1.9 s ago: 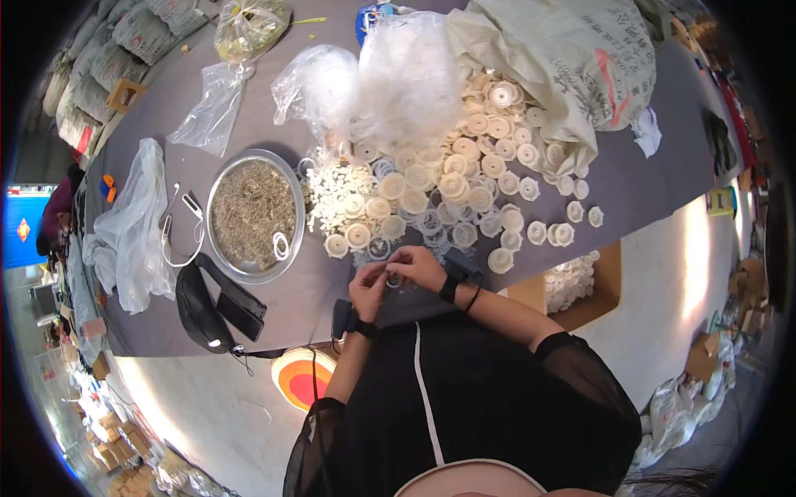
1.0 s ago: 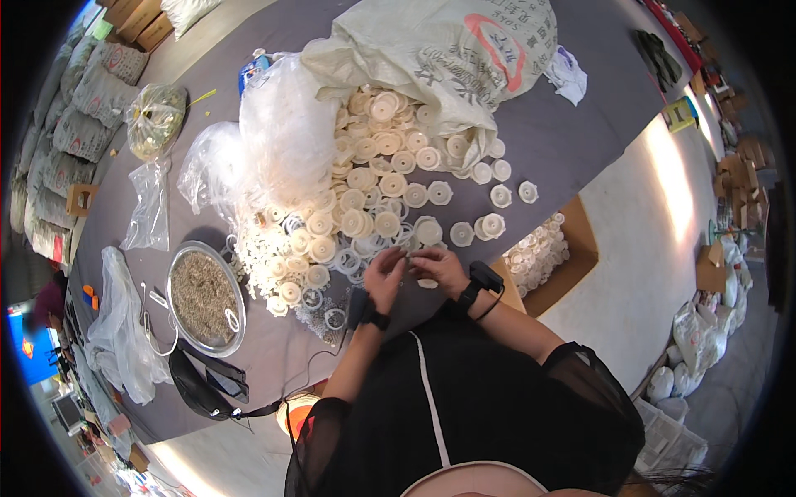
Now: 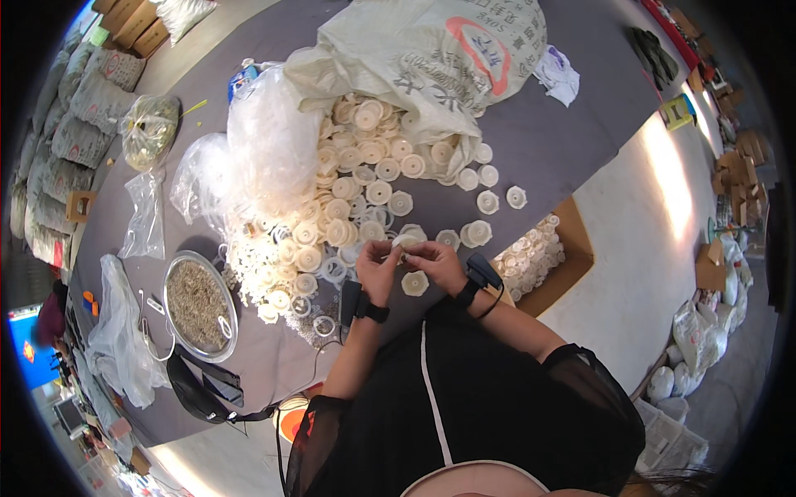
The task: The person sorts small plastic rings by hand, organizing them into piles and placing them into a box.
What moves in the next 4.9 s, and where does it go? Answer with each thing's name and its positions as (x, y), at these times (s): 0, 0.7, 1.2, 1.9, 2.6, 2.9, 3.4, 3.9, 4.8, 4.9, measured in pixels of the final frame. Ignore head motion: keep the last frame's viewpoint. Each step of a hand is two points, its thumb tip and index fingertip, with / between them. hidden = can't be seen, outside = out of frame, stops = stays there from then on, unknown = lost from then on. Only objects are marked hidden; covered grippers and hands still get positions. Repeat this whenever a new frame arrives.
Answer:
round white plastic cap: (404, 245) (357, 278) (376, 270) (357, 316) (346, 321) (344, 328) (341, 335) (339, 332) (347, 312) (334, 299)
left hand: (397, 247)/(390, 246) (340, 293)/(333, 293) (339, 296)/(335, 292) (338, 316)/(337, 308) (326, 326)/(333, 320) (324, 338)/(325, 324) (327, 350)/(321, 330) (329, 345)/(322, 325) (336, 318)/(334, 311) (324, 303)/(325, 297)
right hand: (412, 256)/(406, 249) (352, 289)/(351, 276) (371, 275)/(368, 270) (359, 323)/(349, 315) (348, 332)/(341, 320) (349, 336)/(337, 327) (351, 340)/(334, 334) (350, 338)/(334, 331) (351, 319)/(348, 304) (357, 310)/(357, 293)

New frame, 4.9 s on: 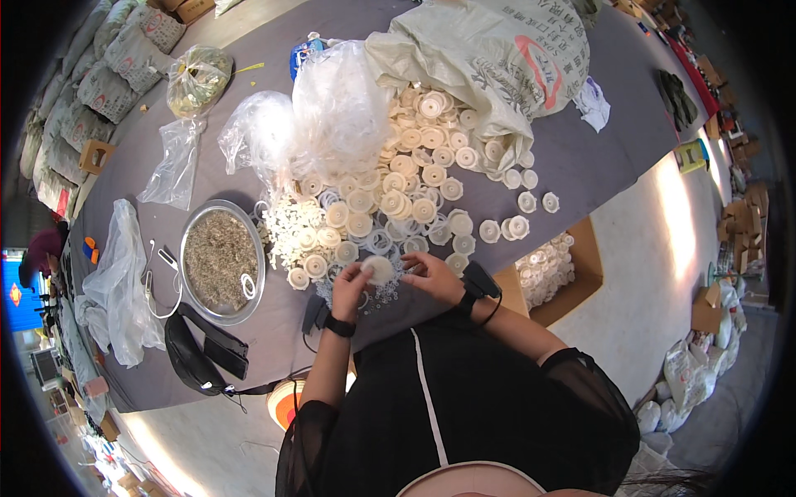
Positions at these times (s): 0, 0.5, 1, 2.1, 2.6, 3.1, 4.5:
round white plastic cap: (377, 270) (350, 253) stops
small white plastic pin: hidden hidden hidden hidden hidden (418, 254) (404, 273)
left hand: (369, 271)/(370, 266) (350, 271)/(341, 264) (351, 290)/(350, 282) (332, 310)/(324, 298) (341, 317)/(336, 307) (383, 295)/(380, 288) (392, 286)/(389, 276)
right hand: (405, 279)/(404, 264) (411, 287)/(410, 278) (400, 298)/(400, 291) (359, 298)/(355, 290) (352, 295)/(350, 287) (420, 257)/(418, 255) (410, 272)/(405, 270)

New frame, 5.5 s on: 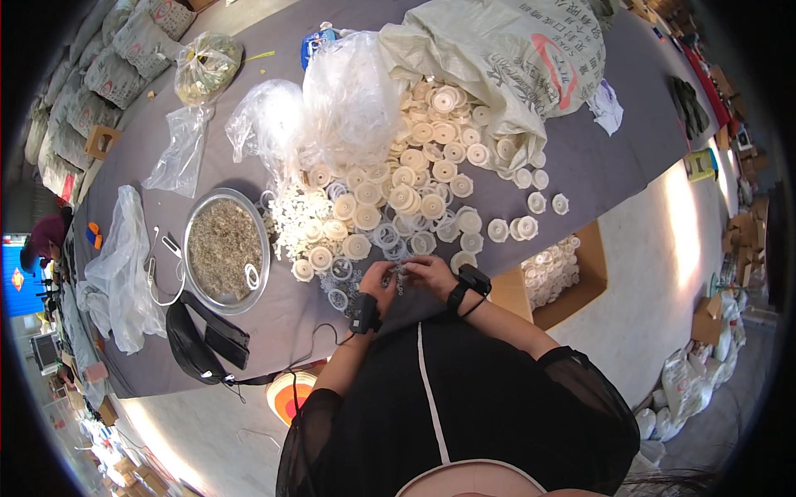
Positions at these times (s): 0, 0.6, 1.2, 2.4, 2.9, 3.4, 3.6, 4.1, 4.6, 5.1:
small white plastic pin: (402, 266) (426, 257) (558, 232) (557, 219) (549, 222) (548, 230) (524, 222) (502, 230) (490, 230) (485, 217)
left hand: (394, 274)/(393, 264) (418, 258)/(422, 255) (524, 235)/(526, 215) (497, 205)/(501, 183) (514, 170)/(514, 146) (491, 174)/(492, 166) (475, 192)/(479, 187) (474, 222)/(477, 200) (447, 186)/(443, 161) (445, 195)/(440, 186)
right hand: (409, 266)/(402, 263) (436, 257)/(427, 252) (558, 232)/(555, 229) (558, 220)/(556, 219) (552, 227)/(549, 223) (553, 233)/(548, 230) (531, 226)/(525, 222) (507, 232)/(502, 225) (496, 232)/(490, 227) (490, 220)/(482, 212)

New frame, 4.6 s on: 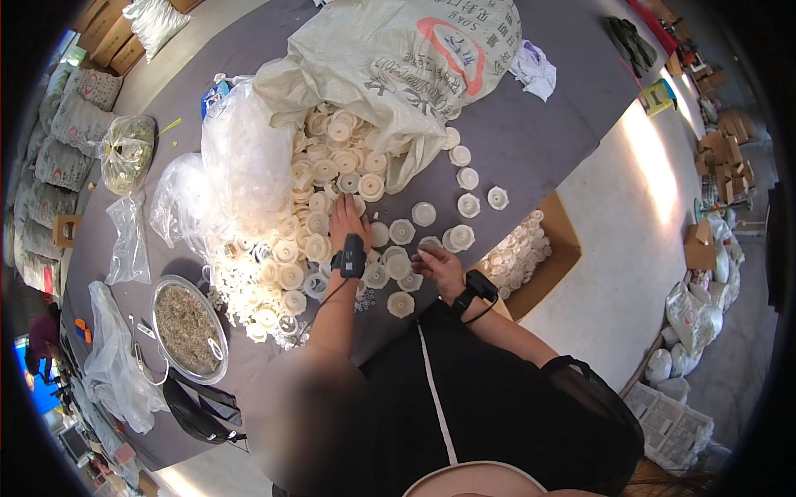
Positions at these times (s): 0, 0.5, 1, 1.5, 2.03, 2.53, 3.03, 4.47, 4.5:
round white plastic cap: hidden (353, 229) (367, 254) (353, 270) (339, 288) (338, 294) (337, 295) (332, 302) (333, 302)
small white plastic pin: (419, 251) (407, 244) (371, 260) hidden hidden hidden hidden hidden hidden
left hand: (364, 218)/(351, 194) (361, 230)/(355, 223) (362, 259)/(355, 249) (348, 275)/(342, 266) (333, 295)/(325, 285) (331, 304)/(323, 294) (331, 306)/(321, 296) (329, 315)/(322, 306) (329, 315)/(322, 306)
right hand: (426, 253)/(420, 247) (412, 246)/(404, 239) (380, 261)/(371, 254) (363, 279)/(355, 272) (347, 297)/(344, 276) (341, 303)/(339, 286) (342, 303)/(337, 290) (335, 309)/(332, 295) (335, 308)/(333, 295)

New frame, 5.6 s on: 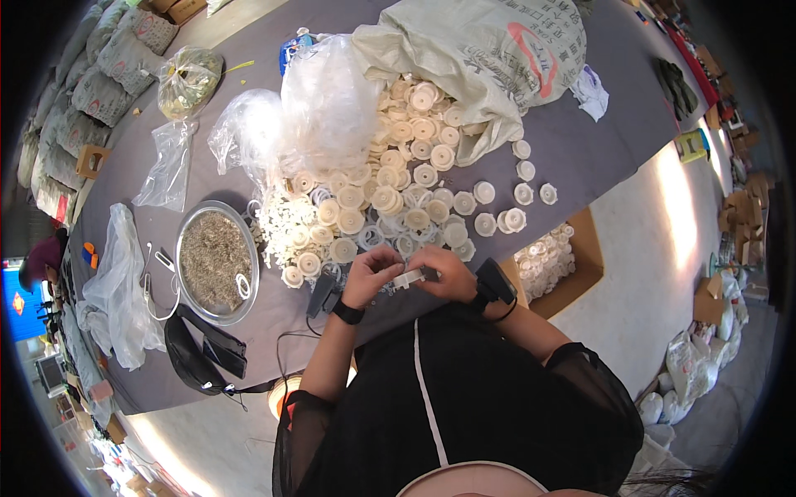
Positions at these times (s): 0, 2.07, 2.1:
left hand: (398, 265)/(397, 261) (409, 296)/(401, 276) (409, 294)/(402, 275)

